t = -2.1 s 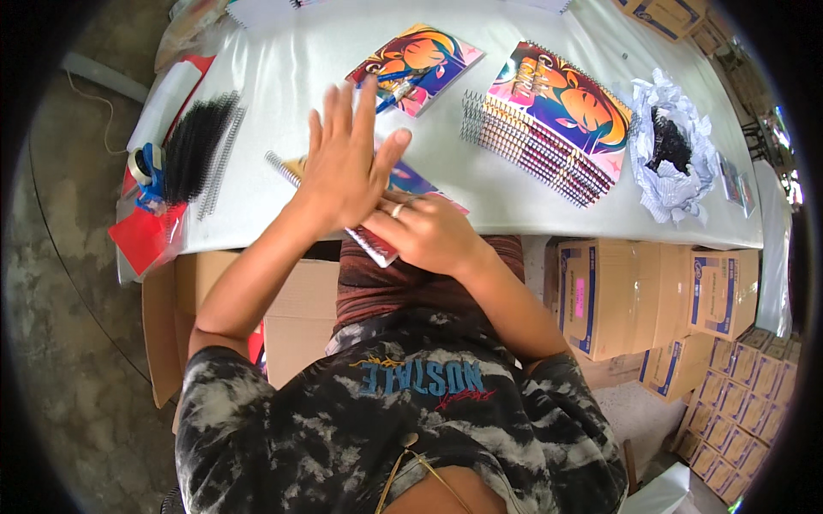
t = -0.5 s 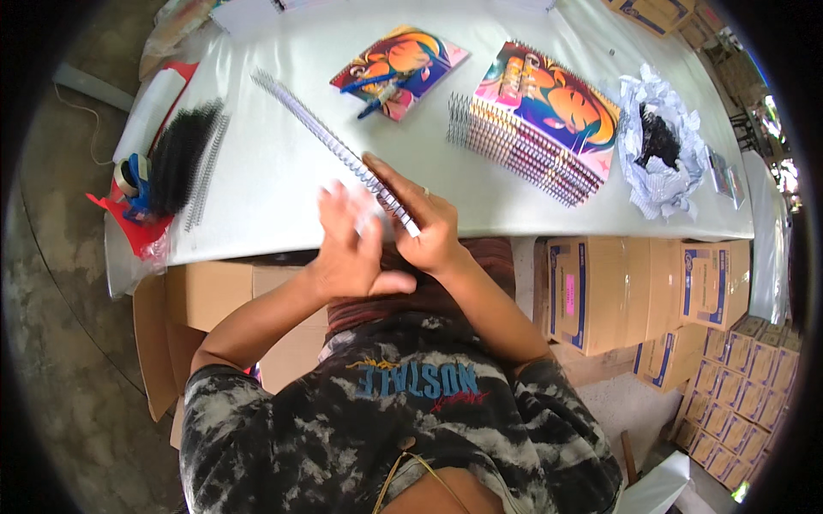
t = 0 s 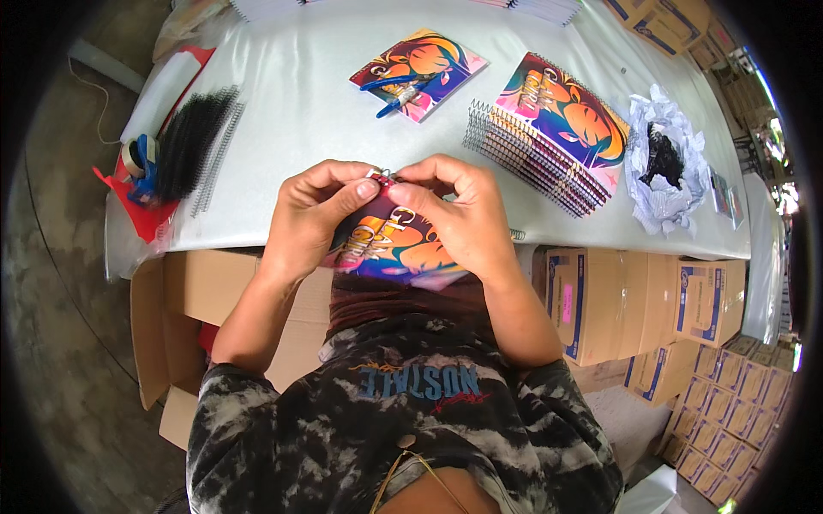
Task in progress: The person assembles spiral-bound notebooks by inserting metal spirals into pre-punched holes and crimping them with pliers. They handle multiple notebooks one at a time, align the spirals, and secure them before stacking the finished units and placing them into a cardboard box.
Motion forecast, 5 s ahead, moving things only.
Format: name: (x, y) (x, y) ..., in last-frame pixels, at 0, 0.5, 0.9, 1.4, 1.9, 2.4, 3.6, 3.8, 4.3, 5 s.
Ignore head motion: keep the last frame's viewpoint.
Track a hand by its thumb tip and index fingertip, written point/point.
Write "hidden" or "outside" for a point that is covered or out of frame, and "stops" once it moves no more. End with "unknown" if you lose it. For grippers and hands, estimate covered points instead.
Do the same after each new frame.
colorful Glam Girl notebook: (396, 242) (411, 241) (617, 103) (569, 121) stops
colorful Glam Girl notebook: (418, 73) (418, 73) (418, 73) (418, 73) (425, 77) (398, 58) (410, 175) (407, 165) (420, 159) (421, 163)
black metal spiral coil: (401, 182) (450, 217) (579, 142) (543, 149) (545, 146) (545, 146) hidden hidden hidden hidden
black metal spiral coil: hidden hidden hidden hidden hidden hidden hidden hidden (210, 144) (279, 161)
left hand: (367, 184)/(373, 174) (407, 203)/(408, 188) (507, 69)/(480, 48) (473, 82)/(469, 73) (391, 80)/(367, 74) (363, 60)/(354, 62) (331, 177)/(336, 157) (239, 138)/(227, 131) (202, 118)/(209, 107) (309, 100)/(304, 143)
right hand: (393, 194)/(399, 181) (422, 208)/(438, 196) (639, 189)/(650, 190) (580, 186)/(604, 177) (483, 205)/(501, 174) (391, 133)/(403, 98) (451, 188)/(447, 164) (453, 180)/(448, 159) (462, 171)/(459, 145) (463, 176)/(454, 152)

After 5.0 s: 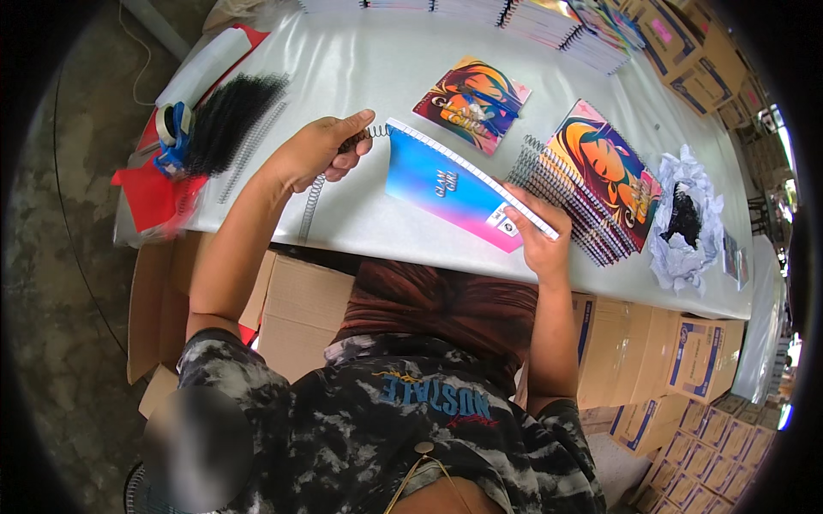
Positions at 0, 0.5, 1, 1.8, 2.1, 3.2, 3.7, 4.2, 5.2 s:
colorful Glam Girl notebook: (463, 190) (464, 192) (451, 202) (451, 219) (431, 233) (434, 220) (455, 220) (457, 240) (447, 158)
black metal spiral coil: (328, 161) (338, 117) (371, 135) (366, 147) (347, 160) (349, 176) (436, 185) (417, 171) (464, 137)
left hand: (370, 106)/(357, 148) (382, 136)/(383, 115) (359, 148)/(376, 123) (370, 169)/(351, 94) (375, 199)/(309, 102) (435, 285)/(425, 168) (451, 288)/(441, 197) (465, 307)/(464, 207) (486, 280)/(466, 182)
right hand: (506, 211)/(503, 186) (508, 213)/(508, 186) (487, 230)/(485, 201) (473, 244)/(468, 211) (463, 253)/(465, 229) (461, 253)/(461, 233) (483, 236)/(480, 216) (468, 242)/(464, 217) (437, 260)/(473, 177)

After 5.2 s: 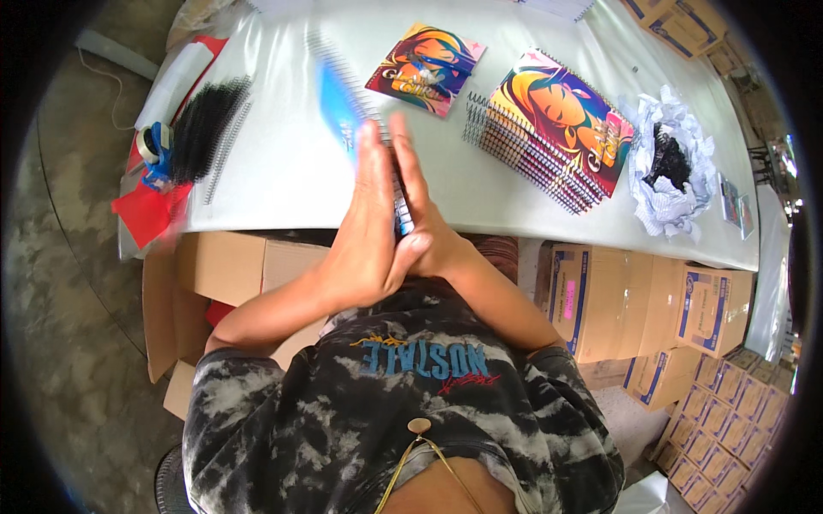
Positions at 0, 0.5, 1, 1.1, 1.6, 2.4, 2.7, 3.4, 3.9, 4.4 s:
colorful Glam Girl notebook: (360, 135) (379, 225) (461, 174) (515, 111) (573, 115) (563, 106) stops
colorful Glam Girl notebook: (426, 69) (426, 69) (426, 69) (426, 69) (426, 69) (425, 76) (406, 139) (400, 146) (414, 148) (410, 165)
black metal spiral coil: (360, 116) (404, 184) (510, 148) (603, 91) (596, 88) (585, 79) (585, 79) hidden hidden hidden
left hand: (424, 239)/(383, 152) (363, 181)/(368, 168) (423, 148)/(421, 131) (452, 51)/(439, 35) (504, 69)/(495, 80) (414, 83)/(412, 62) (401, 164)/(396, 136) (339, 122)/(340, 90) (366, 153)/(364, 128) (245, 130)/(237, 122)
right hand: (372, 227)/(386, 147) (387, 193)/(399, 180) (529, 177)/(562, 156) (660, 204)/(675, 176) (603, 175)/(613, 169) (444, 208)/(456, 181) (383, 251)/(389, 207) (459, 182)/(458, 173) (445, 167)/(452, 152) (454, 175)/(449, 152)

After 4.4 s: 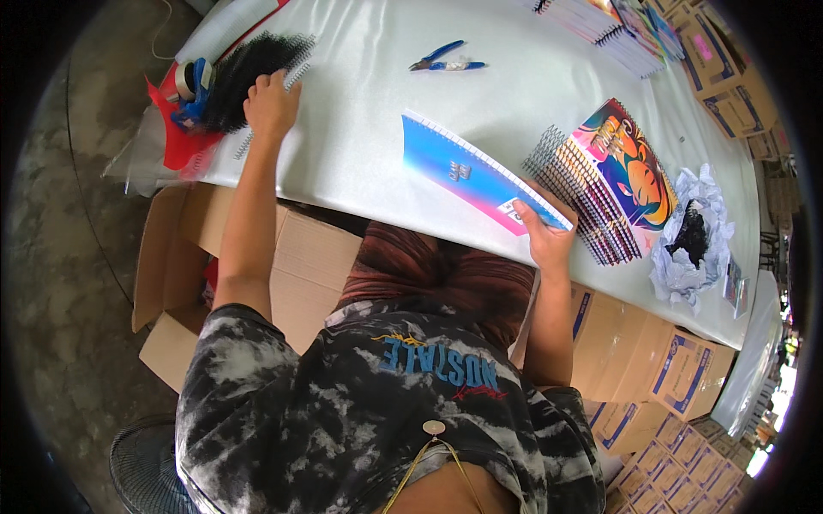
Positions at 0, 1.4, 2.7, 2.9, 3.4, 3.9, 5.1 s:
colorful Glam Girl notebook: (478, 180) (483, 188) (500, 176) (507, 177) stops
black metal spiral coil: (273, 103) (362, 95) (372, 137) (397, 117) (389, 138) (419, 101) (421, 102)
left hand: (302, 89)/(296, 78) (411, 121)/(423, 99) (373, 64)/(378, 74) (376, 117)/(365, 75) (421, 163)/(427, 149) (447, 98)/(435, 112) (445, 97)/(430, 119)
right hand: (516, 202)/(517, 180) (520, 210)/(518, 188) (536, 210)/(539, 186) (542, 209)/(543, 186) (548, 209)/(553, 187) stops

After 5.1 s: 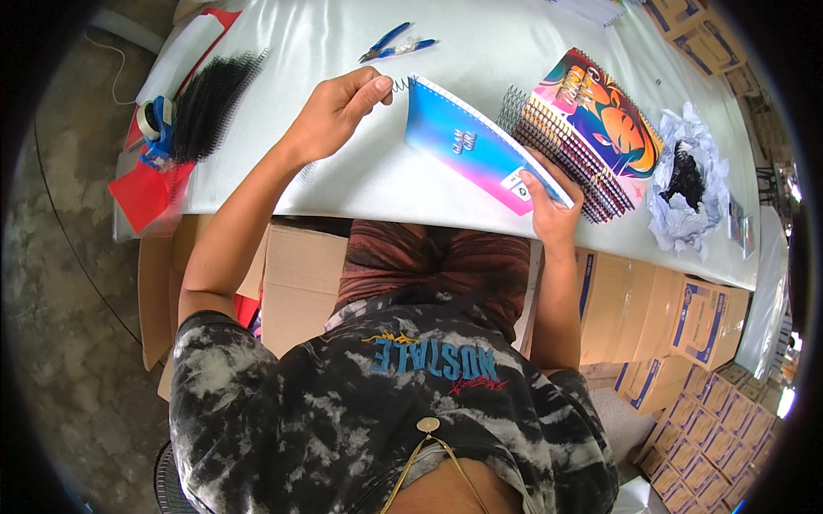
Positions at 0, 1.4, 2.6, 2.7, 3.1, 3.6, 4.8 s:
colorful Glam Girl notebook: (478, 146) (456, 163) (396, 200) (407, 185) (397, 186) (393, 174) (408, 130)
black metal spiral coil: (366, 93) (369, 94) (316, 144) (315, 122) (320, 128) (342, 131) (435, 119)
left hand: (388, 81)/(381, 107) (376, 103)/(389, 80) (340, 191)/(264, 117) (376, 228)/(340, 144) (385, 240)/(337, 147) (409, 250)/(409, 182) (426, 219)/(415, 143)
right hand: (524, 174)/(526, 151) (497, 188)/(494, 162) (428, 212)/(426, 186) (432, 202)/(432, 179) (427, 204)/(426, 179) (422, 199)/(419, 169) (383, 224)/(406, 121)

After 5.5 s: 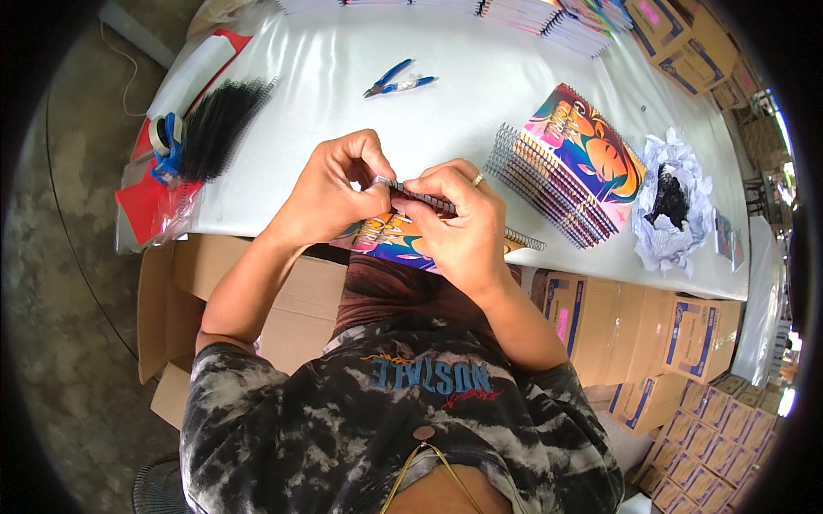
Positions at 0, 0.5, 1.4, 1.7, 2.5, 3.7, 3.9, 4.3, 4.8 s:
colorful Glam Girl notebook: (405, 238) (627, 124) (583, 160) (564, 180) (562, 178) (562, 166) stops
stack of spiral-bound notebooks: (557, 190) (557, 190) (555, 200) (529, 218) (524, 213) (508, 221) stops
blue-handled pliers: (395, 82) (395, 82) (395, 82) (395, 82) (392, 79) (380, 198) (410, 204) (457, 221) (456, 215)
black metal spiral coil: (444, 207) (592, 149) (554, 192) (525, 213) (518, 207) hidden hidden hidden hidden
left hand: (395, 189)/(390, 175) (537, 80)/(525, 71) (552, 123)/(550, 148) (521, 151)/(518, 168) (451, 91)/(436, 71) (374, 192)/(402, 181) (400, 194)/(435, 186) (461, 208)/(487, 217) (456, 198)/(485, 221)
right hand: (407, 199)/(423, 188) (637, 205)/(658, 211) (627, 200)/(604, 188) (601, 226)/(585, 212) (593, 222)/(588, 210) (464, 182)/(461, 168) (467, 173)/(461, 159) stops

